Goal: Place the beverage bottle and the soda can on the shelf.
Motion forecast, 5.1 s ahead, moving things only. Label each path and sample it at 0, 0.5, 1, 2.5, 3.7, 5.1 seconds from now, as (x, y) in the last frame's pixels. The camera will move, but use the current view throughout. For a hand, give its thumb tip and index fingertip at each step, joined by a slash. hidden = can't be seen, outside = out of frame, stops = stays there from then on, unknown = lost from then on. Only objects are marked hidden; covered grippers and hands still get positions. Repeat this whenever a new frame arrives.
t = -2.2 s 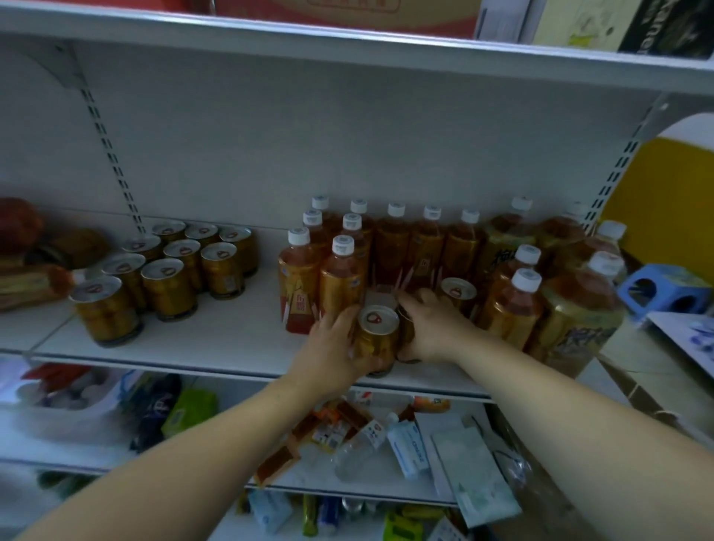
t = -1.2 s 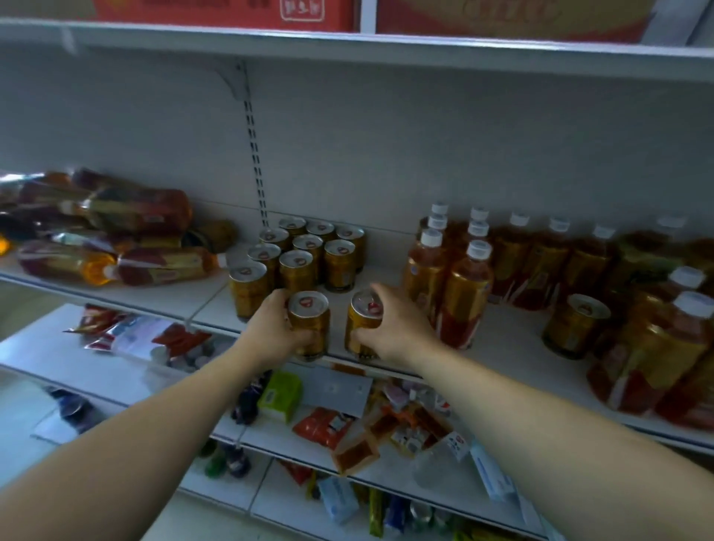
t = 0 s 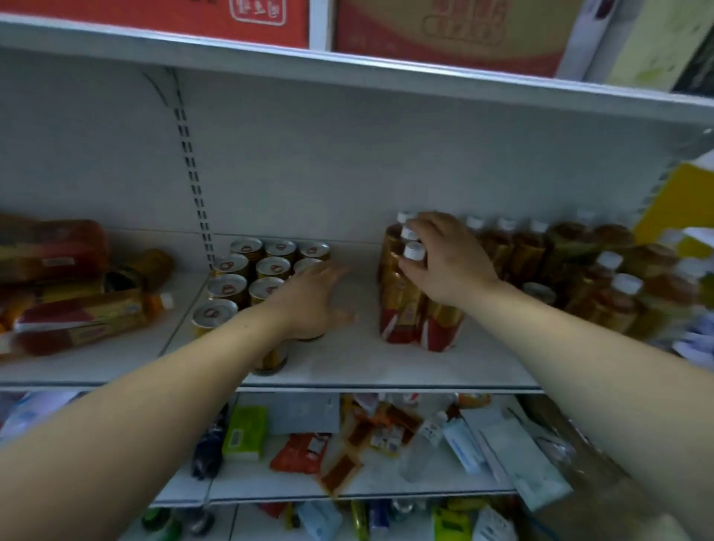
gold soda can: (538, 296) (526, 316) (514, 325) (311, 334) stops
small amber drink bottle: (402, 297) (402, 297) (402, 297) (402, 297) (453, 308) (487, 307)
small amber drink bottle: (442, 312) (442, 312) (442, 312) (442, 312) (531, 282) (631, 256)
small amber drink bottle: (608, 309) (608, 309) (608, 309) (608, 309) (608, 309) (580, 306)
left hand: (356, 312)/(346, 258) (481, 281)/(466, 230) (471, 283)/(460, 238) (287, 329)/(267, 276) (475, 307)/(467, 269) (503, 319)/(500, 259)
right hand: (402, 257)/(410, 224) (523, 305)/(530, 276) (509, 302)/(513, 279) (326, 332)/(331, 277) (514, 261)/(521, 228) (577, 272)/(576, 245)

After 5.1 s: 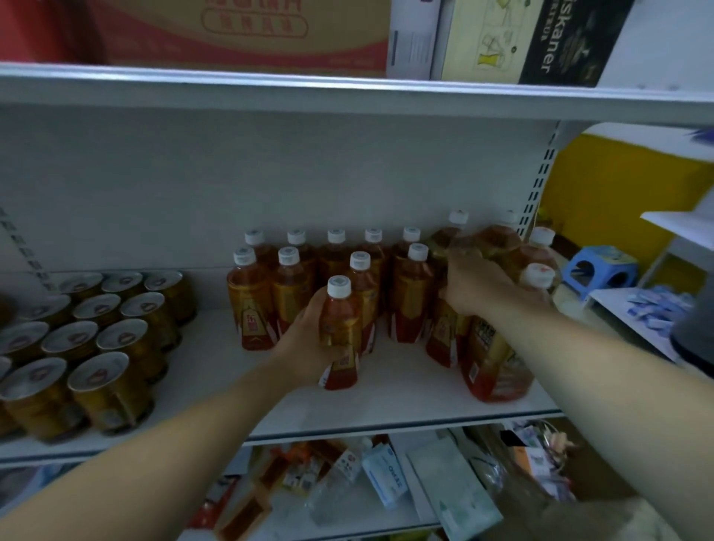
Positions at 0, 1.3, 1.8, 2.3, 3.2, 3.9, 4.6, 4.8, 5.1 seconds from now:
small amber drink bottle: (339, 335) (372, 325) (374, 324) (374, 324) (387, 323) stops
small amber drink bottle: (252, 301) (252, 301) (251, 301) (304, 296) (303, 300) (301, 307) (346, 329) (343, 303) (343, 303)
small amber drink bottle: (451, 323) (417, 323) (417, 320) (420, 319) (428, 319) (425, 331) (431, 326) stops
left hand: (347, 349)/(339, 280) (386, 348)/(362, 283) (281, 310)/(240, 275) (327, 302)/(285, 287) (387, 343)/(368, 310) (308, 310)/(292, 279) (366, 300)/(329, 252) (436, 309)/(422, 252) (498, 334)/(469, 260)
right hand: (437, 286)/(442, 255) (396, 316)/(428, 268) (374, 317)/(444, 261) (380, 317)/(435, 272) (404, 320)/(444, 269) (379, 310)/(428, 248) (486, 283)/(524, 236) (498, 306)/(539, 255) (517, 293)/(526, 253)

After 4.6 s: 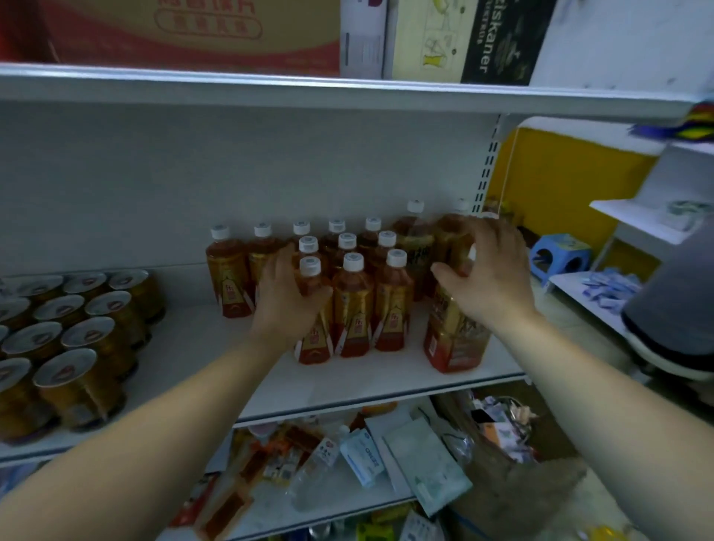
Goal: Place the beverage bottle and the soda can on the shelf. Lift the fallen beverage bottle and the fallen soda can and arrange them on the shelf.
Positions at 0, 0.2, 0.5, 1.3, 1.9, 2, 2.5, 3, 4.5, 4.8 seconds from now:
small amber drink bottle: (312, 312) (309, 288) (309, 288) (309, 288) (309, 288) (309, 288) (309, 288) (320, 315) hidden hidden
large amber drink bottle: (459, 323) (463, 312) (468, 308) (450, 282) (434, 272) (434, 272) (432, 261) stops
large amber drink bottle: (478, 240) (478, 240) (478, 240) (477, 273) (478, 267) stops
left hand: (329, 283)/(292, 240) (392, 287)/(378, 236) (448, 307)/(422, 243) (454, 272)/(437, 242) (430, 278)/(412, 231) (427, 277)/(413, 228) (415, 289)/(375, 250) (352, 298)/(312, 246) outside outside
right hand: (435, 261)/(467, 218) (448, 282)/(481, 235) (464, 270)/(471, 234) (469, 260)/(485, 212) (469, 265)/(481, 210) (468, 267)/(482, 209) (452, 274)/(479, 229) (435, 241)/(454, 194) outside outside

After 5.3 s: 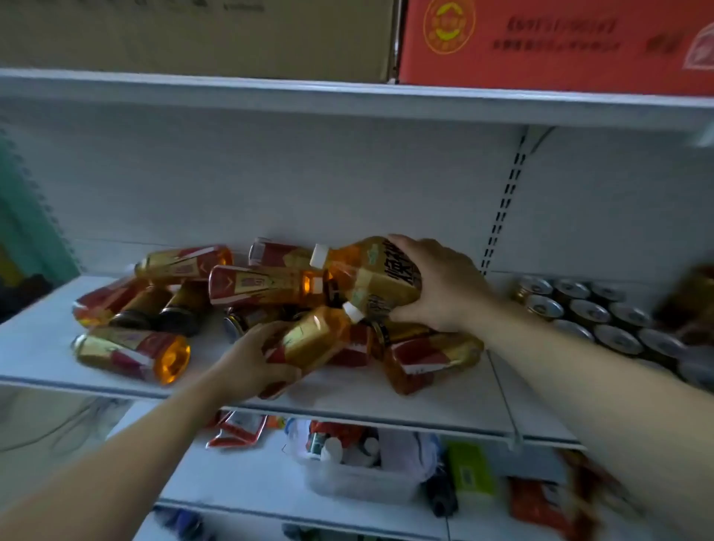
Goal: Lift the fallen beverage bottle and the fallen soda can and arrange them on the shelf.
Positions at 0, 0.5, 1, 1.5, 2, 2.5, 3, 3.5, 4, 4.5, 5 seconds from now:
large amber drink bottle: (370, 273) (615, 343) outside outside outside outside outside outside outside stops
small amber drink bottle: (307, 346) (464, 338) outside outside outside outside outside outside stops
left hand: (300, 372)/(292, 321) (492, 371)/(461, 314) outside outside outside outside outside outside outside outside (515, 462)/(465, 390)
right hand: (381, 314)/(387, 231) (597, 356)/(613, 306) outside outside outside outside outside outside outside outside (538, 377)/(510, 327)

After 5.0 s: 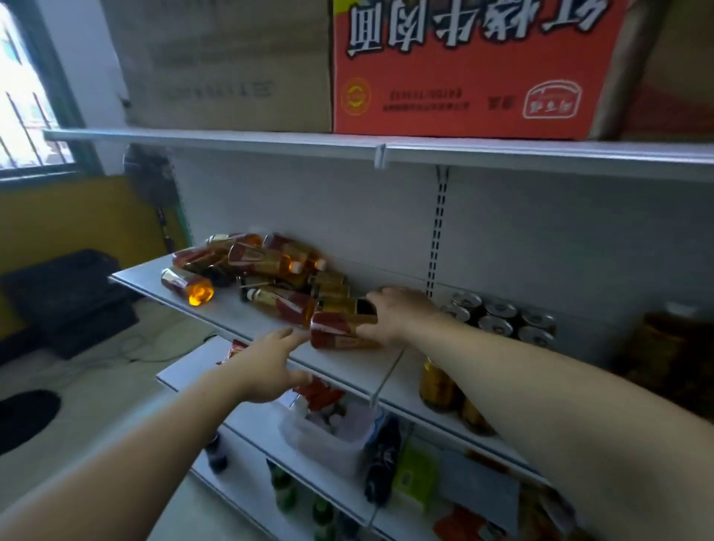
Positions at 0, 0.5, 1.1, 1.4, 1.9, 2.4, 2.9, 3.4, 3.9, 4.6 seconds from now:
small amber drink bottle: (346, 330) (344, 329) (322, 308) (309, 307) (332, 321) (358, 395) outside outside outside outside
small amber drink bottle: (281, 302) (281, 302) (284, 307) (274, 296) (303, 290) (325, 336) (542, 496) (687, 473) outside outside
left hand: (311, 372)/(309, 327) (265, 317)/(275, 285) (258, 308)/(279, 282) (258, 301)/(274, 277) (309, 304)/(307, 262) (331, 312)/(339, 306) (570, 510)/(590, 449) outside/(711, 432) outside outside
right hand: (351, 327)/(368, 301) (349, 344)/(344, 311) (331, 305)/(346, 278) (305, 301)/(330, 268) (322, 317)/(361, 303) (382, 373)/(393, 378) outside outside outside outside

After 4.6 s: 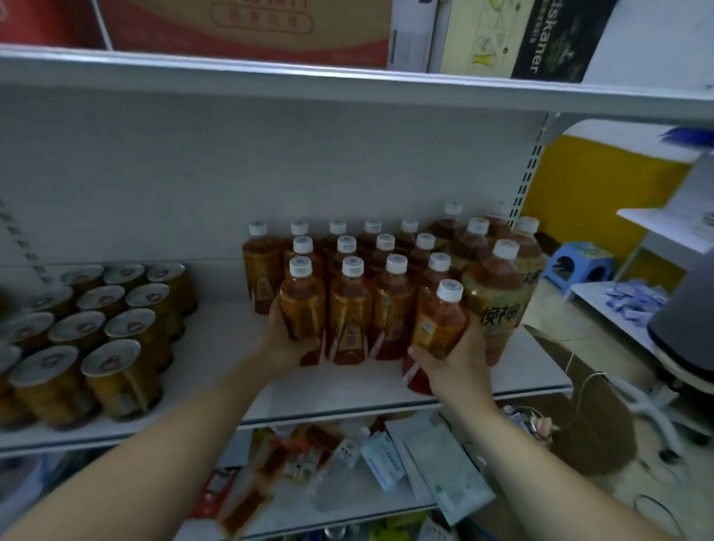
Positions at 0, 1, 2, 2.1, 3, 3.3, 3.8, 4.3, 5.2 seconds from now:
small amber drink bottle: (302, 311) (264, 270) hidden hidden hidden hidden hidden hidden hidden
left hand: (321, 338)/(289, 291) (293, 311)/(290, 282) outside outside outside outside outside outside outside
right hand: (410, 345)/(453, 306) (396, 289)/(424, 232) outside outside outside outside outside outside outside

